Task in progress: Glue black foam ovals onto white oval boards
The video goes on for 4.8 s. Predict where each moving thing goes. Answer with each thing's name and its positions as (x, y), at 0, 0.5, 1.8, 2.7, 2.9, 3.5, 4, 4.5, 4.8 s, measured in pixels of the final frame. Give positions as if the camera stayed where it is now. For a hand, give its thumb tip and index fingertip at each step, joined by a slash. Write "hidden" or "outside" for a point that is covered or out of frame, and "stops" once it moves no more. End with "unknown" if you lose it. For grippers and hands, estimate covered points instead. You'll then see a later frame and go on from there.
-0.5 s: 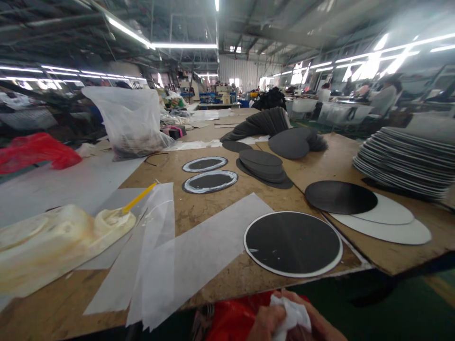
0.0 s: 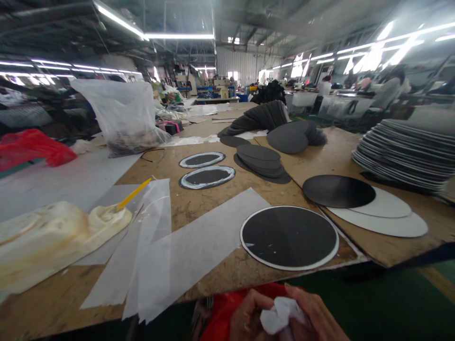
white wiping cloth: hidden (320, 277) (285, 249) (250, 248) (257, 271) (259, 240) (243, 252) (276, 287) (253, 261)
black foam oval on white oval board: (289, 238) (289, 238) (305, 241) (309, 240) stops

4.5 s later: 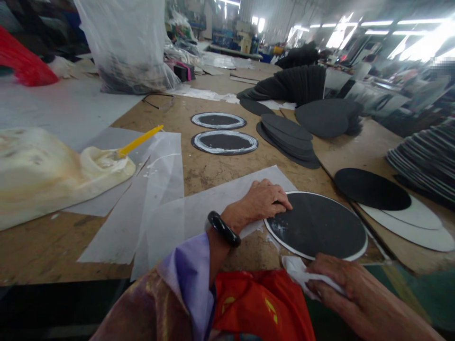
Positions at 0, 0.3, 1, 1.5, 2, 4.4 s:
white wiping cloth: (301, 274) (280, 244) (278, 244) (282, 266) (293, 279) (275, 251)
black foam oval on white oval board: (316, 225) (315, 226) (316, 225) (314, 226) (318, 226) (309, 209)
left hand: (283, 208)/(290, 211) (282, 206)/(289, 209) (281, 204)/(289, 205) (280, 204)/(289, 205) (283, 202)/(279, 199) (237, 283)/(250, 275)
right hand: (308, 278)/(307, 288) (290, 252)/(276, 246) (291, 256)/(274, 244) (301, 275)/(282, 268) (305, 290)/(290, 276) (280, 251)/(262, 242)

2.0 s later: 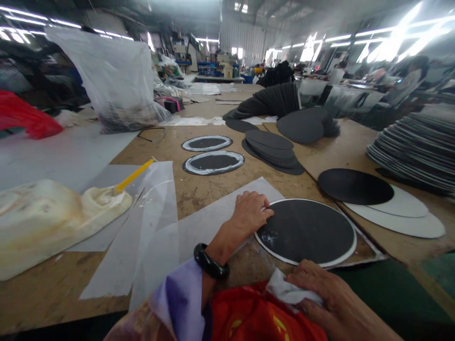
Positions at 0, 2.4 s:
white wiping cloth: (286, 289) (263, 262)
black foam oval on white oval board: (306, 232) (296, 216)
left hand: (270, 213)/(267, 210) (227, 299)/(239, 289)
right hand: (298, 299)/(283, 286) (268, 262)/(251, 255)

